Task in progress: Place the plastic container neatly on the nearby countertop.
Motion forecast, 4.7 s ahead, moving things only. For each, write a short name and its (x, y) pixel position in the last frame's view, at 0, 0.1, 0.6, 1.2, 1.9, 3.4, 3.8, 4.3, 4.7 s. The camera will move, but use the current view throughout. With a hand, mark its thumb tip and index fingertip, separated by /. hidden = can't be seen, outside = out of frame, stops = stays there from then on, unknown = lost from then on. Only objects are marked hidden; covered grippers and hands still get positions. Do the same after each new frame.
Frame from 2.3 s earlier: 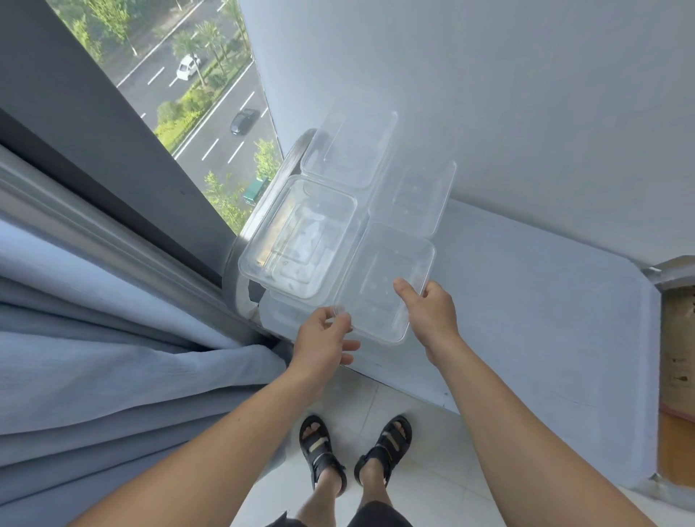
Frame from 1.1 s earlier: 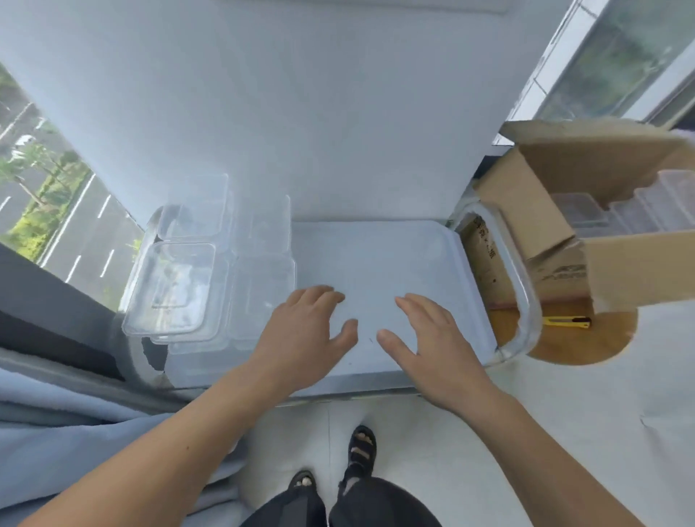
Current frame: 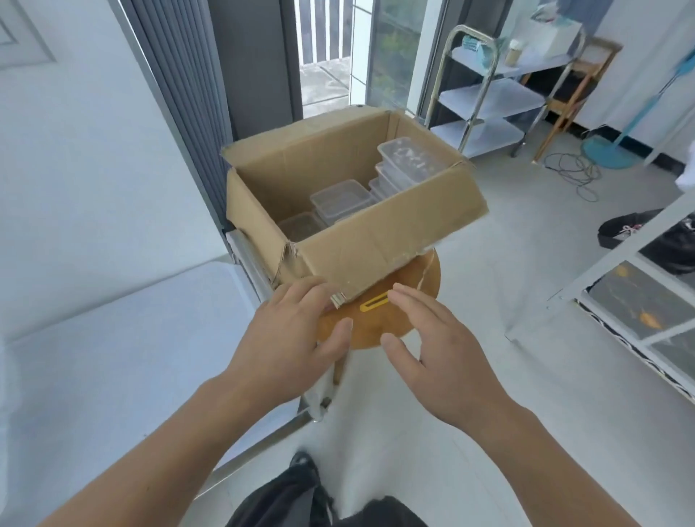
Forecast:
clear lidded plastic container: (342, 201) (342, 201) (342, 201) (342, 201) (339, 201) (310, 164) (311, 174) (308, 163) (278, 158)
clear lidded plastic container: (362, 218) (362, 218) (362, 218) (362, 218) (362, 218) (362, 218) (370, 224) (350, 188) (317, 146)
left hand: (353, 318)/(343, 285) (350, 291)/(340, 263) (309, 202)/(300, 187) (330, 169)/(313, 165) (332, 192)/(315, 191) (304, 166)/(301, 173) (305, 176)/(304, 181) (303, 162)/(299, 172) (270, 172)/(274, 164)
right hand: (385, 332)/(384, 288) (375, 308)/(376, 265) (340, 211)/(335, 183) (334, 179)/(325, 167) (341, 207)/(331, 188) (320, 163)/(319, 183) (364, 227)/(355, 217) (334, 191)/(335, 182) (312, 135)/(300, 133)

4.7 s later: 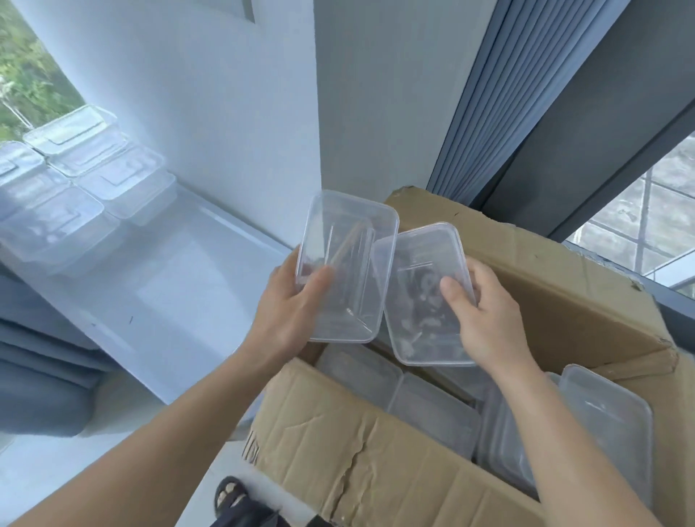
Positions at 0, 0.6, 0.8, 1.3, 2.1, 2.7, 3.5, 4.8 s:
clear lidded plastic container: (346, 267) outside outside outside outside outside outside (11, 200)
clear lidded plastic container: (428, 296) (51, 329) outside outside (51, 164) (101, 151) (108, 154) (97, 146)
left hand: (328, 270)/(336, 267) outside outside outside outside outside outside outside
right hand: (448, 275)/(447, 256) (106, 289)/(99, 274) outside (3, 222)/(16, 211) (74, 158)/(87, 170) (113, 143)/(142, 166) (123, 150)/(142, 172) (26, 203)/(40, 211)

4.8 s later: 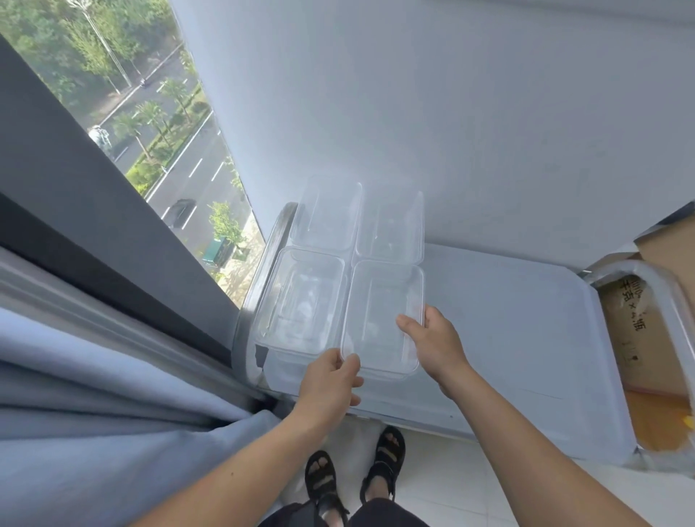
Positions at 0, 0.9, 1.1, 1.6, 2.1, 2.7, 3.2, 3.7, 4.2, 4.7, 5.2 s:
clear lidded plastic container: hidden hidden hidden hidden hidden outside outside outside outside outside (669, 292)
left hand: (354, 356)/(353, 374) (354, 356)/(351, 367) (358, 361)/(342, 354) (441, 385)/(423, 346) outside outside outside outside outside outside outside
right hand: (398, 313)/(401, 317) (397, 314)/(402, 324) (403, 318)/(413, 325) (482, 400)/(506, 365) outside outside outside outside outside outside outside/(686, 272)

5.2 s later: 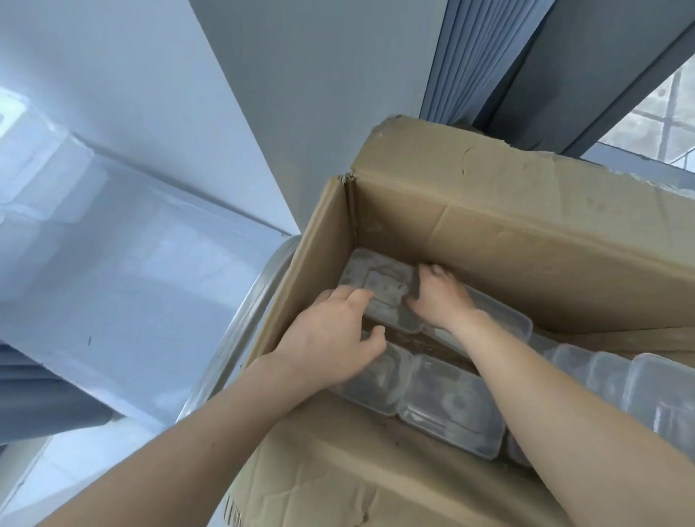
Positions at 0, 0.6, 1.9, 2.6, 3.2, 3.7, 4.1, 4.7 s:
clear lidded plastic container: (380, 288) (382, 304) (345, 226) (365, 240) (200, 337) outside outside outside
clear lidded plastic container: (371, 375) (371, 375) (353, 367) (416, 357) (364, 492) outside outside outside
left hand: (383, 322)/(374, 281) (376, 320)/(364, 281) (316, 240)/(311, 227) (336, 258)/(318, 232) (133, 383)/(143, 350) outside outside outside
right hand: (403, 295)/(421, 269) (395, 310)/(411, 307) (372, 368)/(390, 342) (425, 339)/(431, 307) (417, 420)/(431, 359) outside outside outside

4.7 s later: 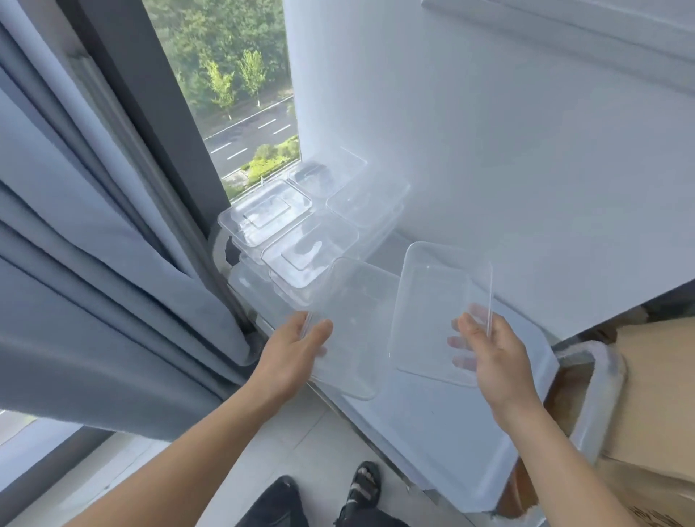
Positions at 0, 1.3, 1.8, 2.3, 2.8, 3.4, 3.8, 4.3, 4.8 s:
clear lidded plastic container: (350, 326) (368, 321) (367, 308) (401, 272) (403, 244) stops
clear lidded plastic container: (442, 313) (401, 261) (398, 260) (397, 236) hidden hidden hidden hidden hidden
left hand: (327, 319)/(330, 319) (348, 316)/(348, 322) (352, 306)/(351, 311) (382, 275)/(387, 276) (378, 265)/(383, 267) (377, 263)/(383, 266) (377, 264)/(382, 268) (388, 276)/(379, 272) (411, 337)/(427, 305)
right hand: (465, 315)/(469, 304) (410, 263)/(414, 277) (411, 261)/(412, 280) (408, 282)/(412, 283) (408, 247)/(408, 257) (409, 249)/(413, 262) (410, 248)/(413, 267) (420, 262)/(430, 273) (431, 356)/(473, 346)

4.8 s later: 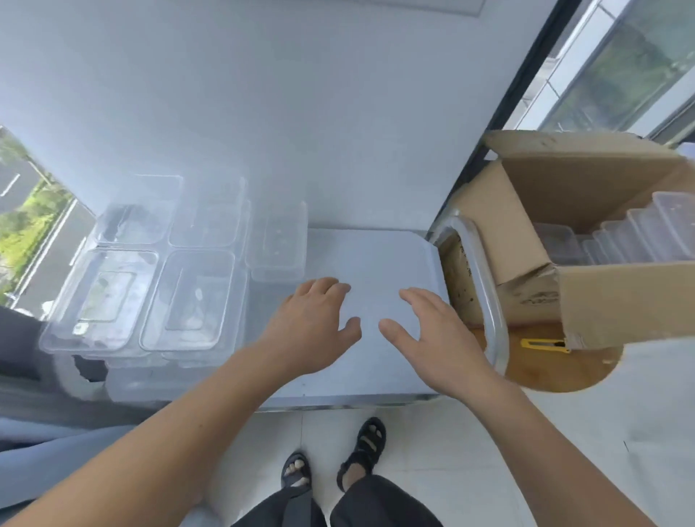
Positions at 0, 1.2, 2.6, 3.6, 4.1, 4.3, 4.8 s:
clear lidded plastic container: (556, 243) (556, 243) (557, 239) (548, 222) (621, 185) (633, 188) (636, 199)
clear lidded plastic container: (678, 221) (678, 221) (678, 221) (678, 221) (678, 221) (678, 221) (663, 235)
left hand: (358, 311)/(347, 276) outside (583, 224)/(555, 213) (568, 222)/(541, 218) (644, 179)/(607, 189) (644, 188)/(627, 199) (655, 196)/(628, 210)
right hand: (384, 315)/(400, 283) outside (556, 228)/(549, 219) (562, 221)/(577, 210) (641, 174)/(639, 187) (693, 174)/(675, 192) (667, 226)/outside

